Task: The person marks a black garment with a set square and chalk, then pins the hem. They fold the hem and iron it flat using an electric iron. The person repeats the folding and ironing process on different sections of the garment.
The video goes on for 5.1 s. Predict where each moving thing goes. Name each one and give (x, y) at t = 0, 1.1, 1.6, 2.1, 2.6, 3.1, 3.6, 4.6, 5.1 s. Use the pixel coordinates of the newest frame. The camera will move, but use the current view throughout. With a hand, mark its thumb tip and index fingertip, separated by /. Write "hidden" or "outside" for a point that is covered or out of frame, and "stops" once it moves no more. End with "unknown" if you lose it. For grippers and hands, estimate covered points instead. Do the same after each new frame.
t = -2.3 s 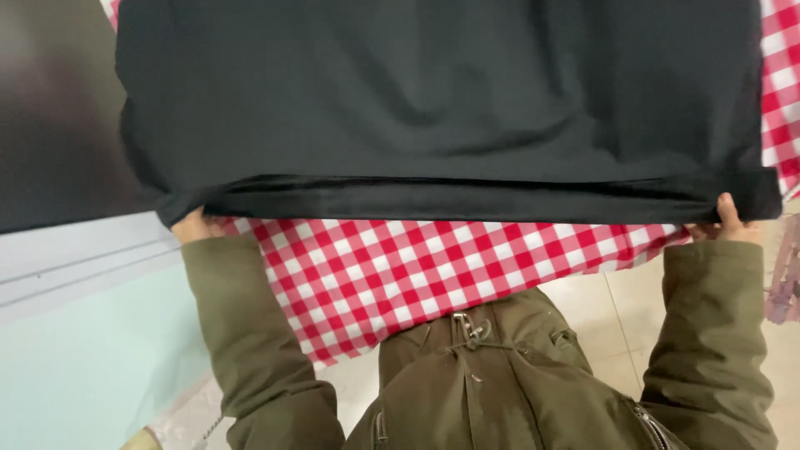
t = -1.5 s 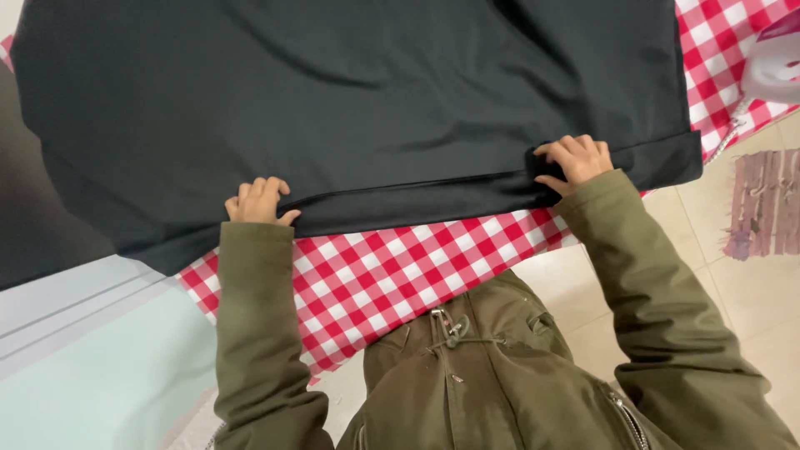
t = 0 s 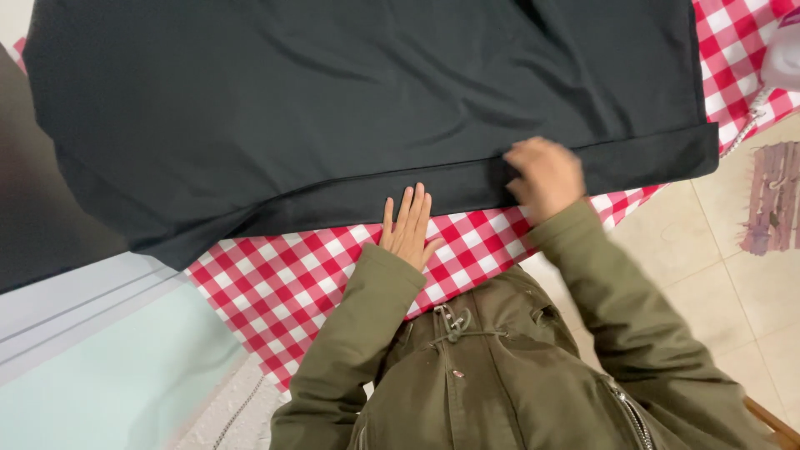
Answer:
white and magenta electric iron: (785, 53) outside outside (484, 202) (470, 200) (466, 193) (464, 191) (476, 193) (485, 193)
left hand: (442, 240)/(425, 195) (440, 239)/(433, 195) (439, 236)/(430, 191) (424, 232)/(438, 205) (422, 232)/(437, 210) (419, 231)/(436, 211) (417, 233)/(435, 210) (417, 230)/(433, 211) (447, 195)/(445, 162)
right hand: (513, 185)/(511, 156) outside (743, 206)/(751, 185) (485, 201)/(498, 196) (475, 190)/(489, 192) (471, 190)/(486, 191) (469, 189)/(485, 189) (480, 187)/(496, 189) (486, 186)/(504, 189)

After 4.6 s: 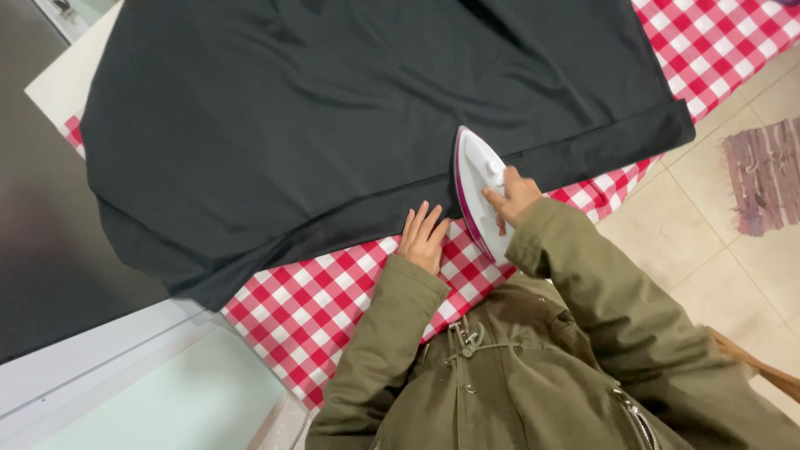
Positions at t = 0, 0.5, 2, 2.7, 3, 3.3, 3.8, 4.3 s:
white and magenta electric iron: (484, 193) (491, 192) (509, 188) (523, 175) (513, 179) (451, 206) (443, 209) (432, 207)
left hand: (434, 238)/(446, 219) (458, 203)/(451, 172) (460, 206)/(448, 171) (460, 207)/(445, 172) (413, 218)/(400, 185) (403, 227)/(389, 196) (368, 231)/(352, 201) (274, 254)/(264, 228)
right hand: (486, 190)/(502, 190) (492, 188)/(509, 188) (509, 180)/(524, 182) (529, 172)/(539, 173) (515, 181)/(531, 177) (450, 206)/(466, 200) (441, 211)/(458, 206) (428, 210)/(446, 203)

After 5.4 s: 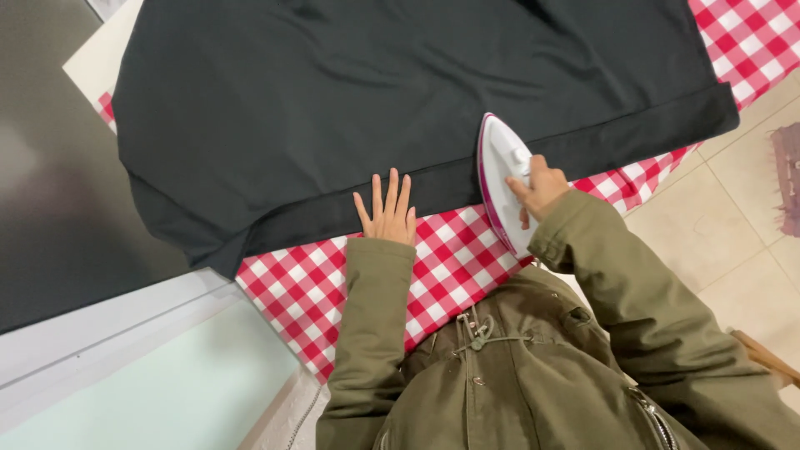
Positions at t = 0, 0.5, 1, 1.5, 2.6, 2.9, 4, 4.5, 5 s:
black garment: (412, 72) (412, 72) (412, 72) (412, 72) (377, 102) (391, 112) (445, 130) stops
white and magenta electric iron: (508, 183) (602, 174) outside outside hidden hidden hidden hidden hidden
left hand: (413, 210)/(406, 176) (412, 212)/(406, 179) (373, 241)/(358, 214) (321, 263)/(309, 252) (119, 336)/(169, 337) (150, 379)/(158, 360) (399, 232)/(384, 192) (419, 283)/(404, 239) (470, 292)/(456, 249)
right hand: (509, 179)/(526, 177) (606, 171)/(611, 173) outside outside (744, 65)/(712, 93) (792, 50)/(729, 80) (570, 180)/(565, 157) (541, 241)/(522, 214) (523, 276)/(508, 237)

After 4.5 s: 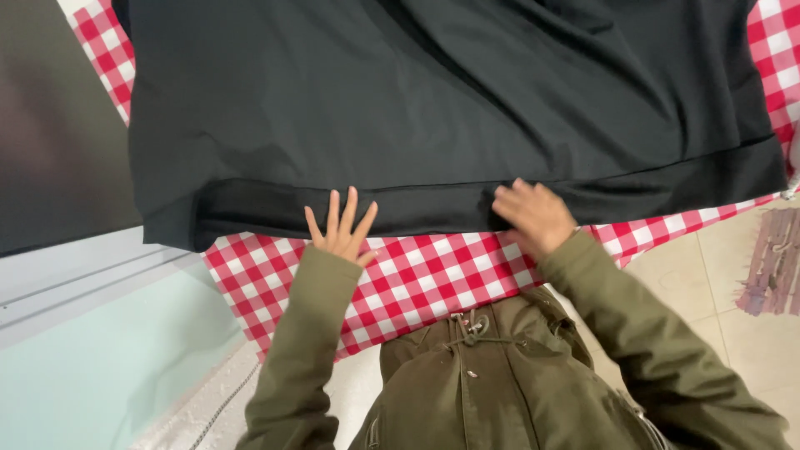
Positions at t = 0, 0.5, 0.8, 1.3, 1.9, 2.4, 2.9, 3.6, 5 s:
white and magenta electric iron: hidden hidden outside outside outside (616, 226) (480, 210) (484, 211) (500, 202)
left hand: (385, 255)/(379, 207) (433, 273)/(429, 228) (449, 277)/(444, 230) (462, 269)/(462, 226) (440, 256)/(441, 222) (434, 254)/(429, 219) (440, 251)/(444, 227) (438, 247)/(442, 225) (457, 203)/(443, 167)
right hand: (511, 235)/(499, 204) (487, 266)/(481, 225) (487, 265)/(483, 225) (725, 239)/(757, 226) outside (621, 245)/(616, 231) (483, 212)/(494, 213) (481, 206)/(496, 213) (491, 197)/(506, 204)

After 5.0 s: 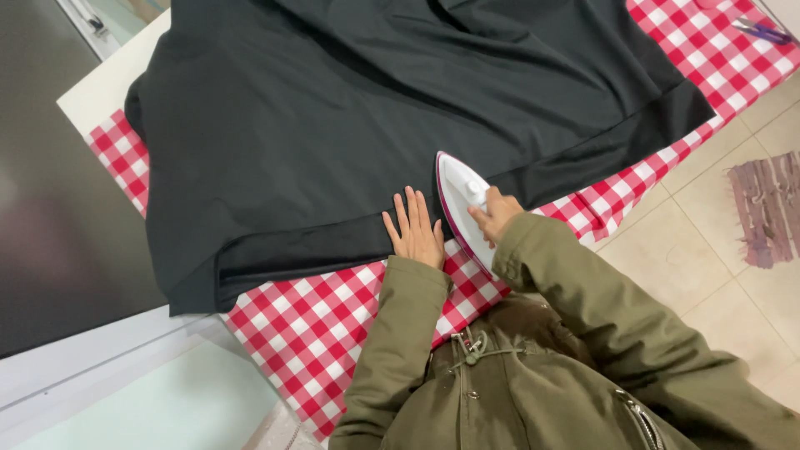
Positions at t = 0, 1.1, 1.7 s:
white and magenta electric iron: (468, 210) (477, 212) outside
left hand: (440, 221)/(416, 191) (440, 220)/(417, 190) (425, 231)/(404, 200)
right hand: (469, 206)/(486, 209) (481, 209)/(497, 209) outside

